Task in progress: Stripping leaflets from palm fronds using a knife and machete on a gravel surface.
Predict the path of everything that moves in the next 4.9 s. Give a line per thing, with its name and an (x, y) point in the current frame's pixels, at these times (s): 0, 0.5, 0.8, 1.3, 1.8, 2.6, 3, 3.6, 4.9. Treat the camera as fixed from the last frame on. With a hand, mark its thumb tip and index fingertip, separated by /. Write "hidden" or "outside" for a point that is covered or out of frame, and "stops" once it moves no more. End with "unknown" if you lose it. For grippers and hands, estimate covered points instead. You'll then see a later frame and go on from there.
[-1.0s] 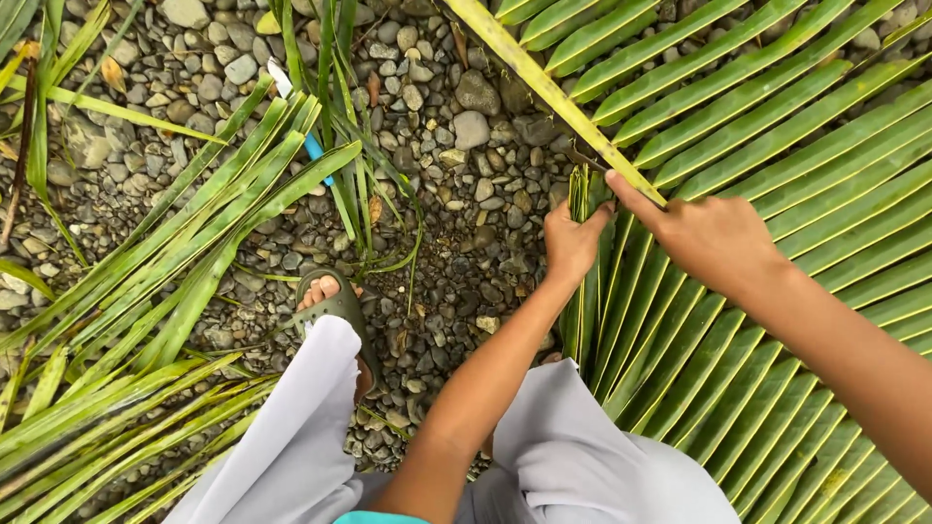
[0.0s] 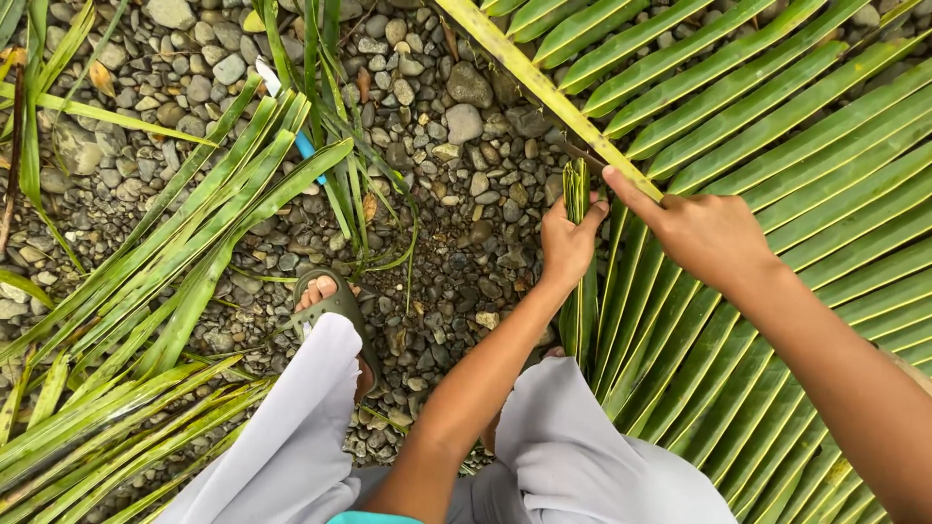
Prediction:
rusty machete: (594, 160) (621, 156) (618, 155) (615, 163) (633, 154) (621, 176) (640, 191) (632, 203) (633, 211)
bunch of green palm leaflets: (578, 277) (592, 279) (593, 275) (592, 278) (591, 274) (588, 280) (586, 276) (593, 284) (565, 263)
left hand: (606, 205)/(603, 204) (639, 223)/(588, 198) (625, 221)/(613, 217) (624, 220)/(613, 214) (621, 219)/(612, 216) (619, 216)/(613, 223) (622, 217)/(616, 216) (625, 225)/(627, 228) (587, 193)/(580, 199)
right hand: (690, 217)/(613, 172) (688, 221)/(646, 169) (706, 200)/(646, 162) (718, 220)/(649, 177) (713, 214)/(651, 178) (723, 246)/(645, 189) (742, 270)/(671, 208) (706, 268)/(638, 207) (623, 224)/(643, 156)

